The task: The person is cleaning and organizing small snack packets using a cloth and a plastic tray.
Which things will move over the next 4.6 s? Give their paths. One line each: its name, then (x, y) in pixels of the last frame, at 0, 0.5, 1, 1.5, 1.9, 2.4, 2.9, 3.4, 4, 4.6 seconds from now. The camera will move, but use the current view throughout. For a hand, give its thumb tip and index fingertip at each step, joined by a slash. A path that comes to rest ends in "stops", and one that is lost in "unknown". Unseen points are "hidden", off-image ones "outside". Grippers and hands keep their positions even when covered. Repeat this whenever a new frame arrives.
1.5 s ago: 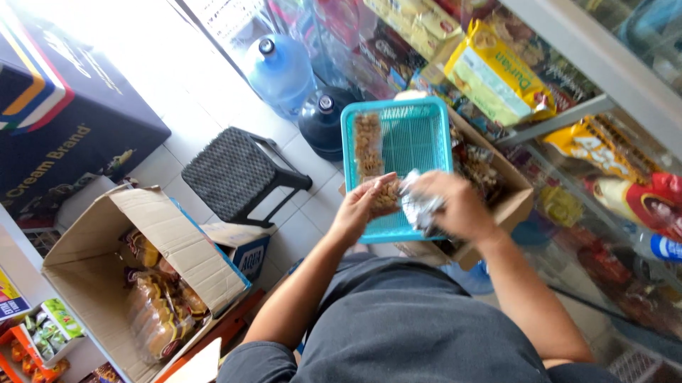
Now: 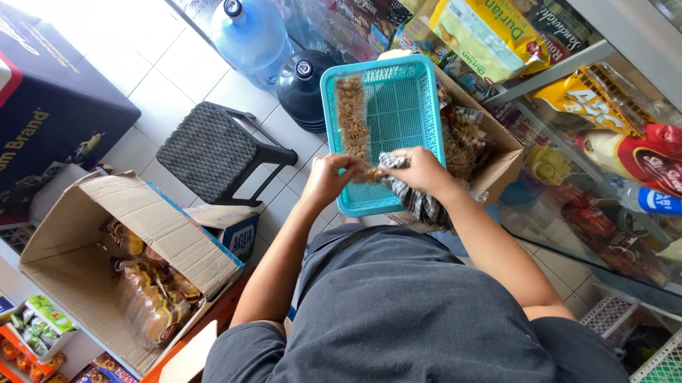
black and white checked cloth: (416, 195) (407, 196) (505, 169) (479, 158) (472, 163) (454, 156) (375, 170) (406, 197) (416, 180) (405, 188)
turquoise plastic tray: (384, 134) (384, 134) (394, 131) (391, 131) (386, 138) (390, 148) stops
small clear packet of nuts: hidden hidden hidden hidden hidden (407, 141) (393, 149) (379, 157) (366, 164) (390, 143)
left hand: (360, 168)/(364, 157) (358, 186)/(352, 130) (360, 181)/(347, 128) (349, 174)/(327, 134) (343, 179)/(322, 141) (376, 151)/(379, 125) (358, 151)/(370, 133) (372, 154)/(379, 141) (346, 151)/(362, 127) (359, 155)/(360, 124)
right hand: (382, 169)/(384, 161) (372, 165)/(380, 162) (512, 144)/(506, 126) (474, 125)/(486, 122) (467, 127)/(475, 121) (421, 157)/(424, 146) (373, 177)/(366, 148) (394, 166)/(390, 145) (425, 144)/(423, 124) (400, 161)/(393, 145)

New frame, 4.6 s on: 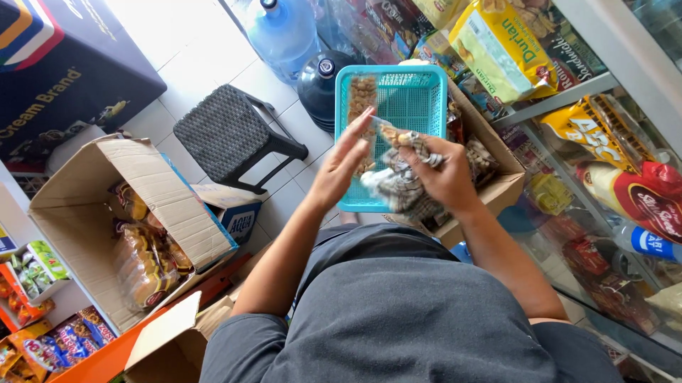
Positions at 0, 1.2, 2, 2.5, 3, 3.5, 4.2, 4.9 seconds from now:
black and white checked cloth: (403, 183) (394, 199) (477, 189) (459, 168) (456, 158) (492, 171) (413, 131) (472, 153)
small clear packet of nuts: (394, 135) (363, 169) (418, 161) stops
small clear packet of nuts: hidden hidden hidden hidden hidden (476, 136) (436, 147) (396, 158)
left hand: (363, 144)/(368, 115) (355, 188)/(344, 138) (362, 179)/(353, 128) (360, 186)/(359, 141) (368, 183)/(373, 159) (374, 174)/(371, 144) (383, 155)/(395, 149) (382, 152)/(386, 146)
right hand: (402, 155)/(397, 139) (366, 172)/(382, 140) (480, 162)/(467, 150) (460, 110)/(454, 119) (441, 114)/(451, 125) (503, 128)/(510, 128) (401, 163)/(392, 139) (537, 120)/(529, 111)

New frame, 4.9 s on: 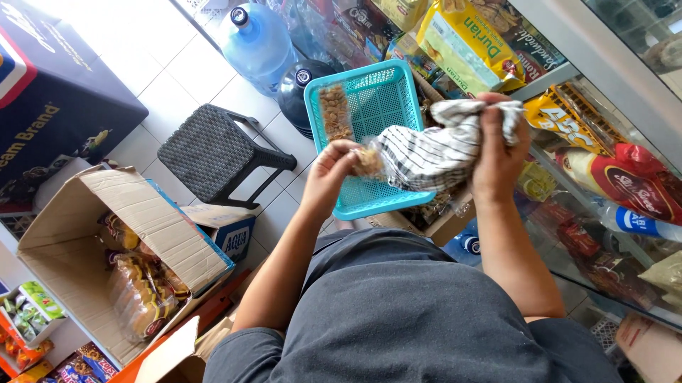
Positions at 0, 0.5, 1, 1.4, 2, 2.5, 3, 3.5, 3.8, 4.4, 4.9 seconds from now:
black and white checked cloth: (437, 149) (425, 187) (432, 199) (446, 202) (402, 203) (395, 203) (405, 200) (459, 187) (440, 162) (460, 185) (400, 165)
small clear packet of nuts: (376, 165) (376, 165) (376, 165) (376, 165) (347, 166) (353, 170) stops
small clear packet of nuts: (368, 161) (382, 161) (399, 164) (419, 170) (363, 181) (354, 177) (357, 179) (356, 185) stops
small clear packet of nuts: hidden hidden hidden hidden hidden hidden hidden hidden hidden (430, 131) (393, 136)
left hand: (353, 156)/(357, 149) (378, 167)/(380, 153) (399, 174)/(394, 154) (372, 161)/(373, 160) (342, 169)/(340, 162) (339, 171)/(333, 175) (337, 184)/(333, 174) (348, 186)/(344, 157) (349, 184)/(345, 147) (393, 157)/(388, 122) (360, 140)/(371, 113)
right hand: (493, 111)/(486, 103) (410, 177)/(421, 161) (418, 169)/(421, 157) (429, 171)/(438, 158) (366, 177)/(370, 173) (359, 176)/(365, 169) (360, 178)/(370, 174) (464, 150)/(454, 132) (418, 124)/(435, 128) (453, 154)/(455, 142) (386, 168)/(392, 137)

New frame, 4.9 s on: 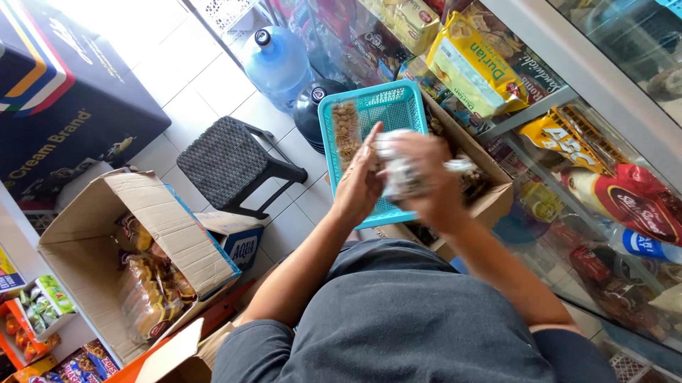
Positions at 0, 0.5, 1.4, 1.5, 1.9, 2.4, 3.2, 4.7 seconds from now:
black and white checked cloth: (402, 172) (412, 184) (380, 175) (399, 185) (423, 215) (402, 221) (404, 217) (403, 213)
small clear packet of nuts: (402, 140) (357, 150) (361, 179) (362, 183) (385, 181) (360, 200) (368, 185) (369, 179)
left hand: (365, 149)/(377, 125) (336, 140)/(345, 109) (365, 159)/(381, 138) (358, 160)/(376, 138) (386, 178)/(402, 155) (353, 217)/(345, 154) (348, 200)/(348, 153) (354, 195)/(331, 144)
right hand: (388, 175)/(395, 146) (412, 160)/(410, 138) (376, 186)/(363, 160) (402, 184)/(386, 158) (403, 185)/(401, 173) (368, 202)/(379, 194) (368, 185)/(378, 181) (365, 194)/(378, 151)

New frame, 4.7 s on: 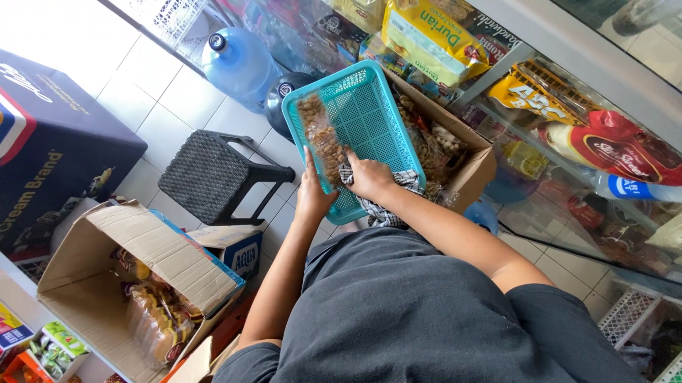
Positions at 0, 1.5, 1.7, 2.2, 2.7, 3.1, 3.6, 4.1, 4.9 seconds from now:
black and white checked cloth: (386, 202) (468, 176) (446, 168) (449, 168) (437, 166) (420, 163) (406, 170) (432, 179) (422, 169)
turquoise plastic tray: (354, 141) (299, 146) (271, 156) (272, 161) (282, 160) (284, 162) (280, 167) (320, 150) (326, 152)
small clear packet of nuts: (339, 179) (304, 202) stops
small clear packet of nuts: hidden hidden hidden hidden hidden hidden hidden (422, 147) (406, 122)
left hand: (334, 194)/(300, 147) (273, 201)/(273, 192) (251, 213)/(250, 202) (252, 215)/(252, 205) (258, 212)/(258, 201) (261, 214)/(260, 202) (258, 218)/(258, 207) (286, 196)/(286, 184) (291, 192)/(292, 180)
right hand: (344, 190)/(349, 144) (464, 147)/(462, 138) (433, 141)/(421, 121) (407, 150)/(400, 140) (410, 140)/(412, 118) (384, 122)/(392, 109) (384, 117)/(385, 118) (427, 146)/(444, 139) (417, 122)/(413, 116)

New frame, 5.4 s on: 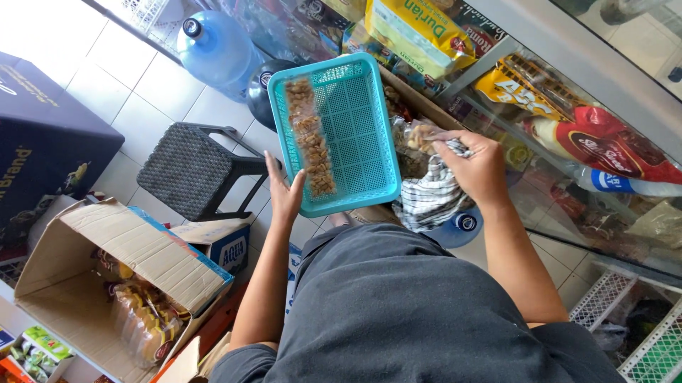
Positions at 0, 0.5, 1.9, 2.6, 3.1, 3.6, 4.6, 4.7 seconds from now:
black and white checked cloth: (434, 191) (377, 210) (395, 194) (378, 202) (371, 207) (362, 194) (383, 189) (427, 191)
turquoise plastic tray: (335, 134) (322, 143) (322, 143) (322, 143) (326, 136) (328, 134) (327, 134) (334, 133)
small clear packet of nuts: (416, 136) (339, 163) (316, 178) (328, 177) (321, 192) stops
left hand: (300, 172)/(270, 150) (330, 165)/(329, 133) (301, 171)/(313, 163) (286, 168)/(275, 150) (298, 180)/(283, 160) (301, 158)/(287, 127) (303, 161)/(277, 122) (294, 164)/(268, 129)
right hand: (436, 144)/(436, 138) (354, 201)/(350, 189) (425, 185)/(412, 168) (335, 173)/(335, 164) (328, 193)/(342, 174) (332, 155)/(329, 133) (366, 157)/(355, 138) (420, 154)/(416, 141)

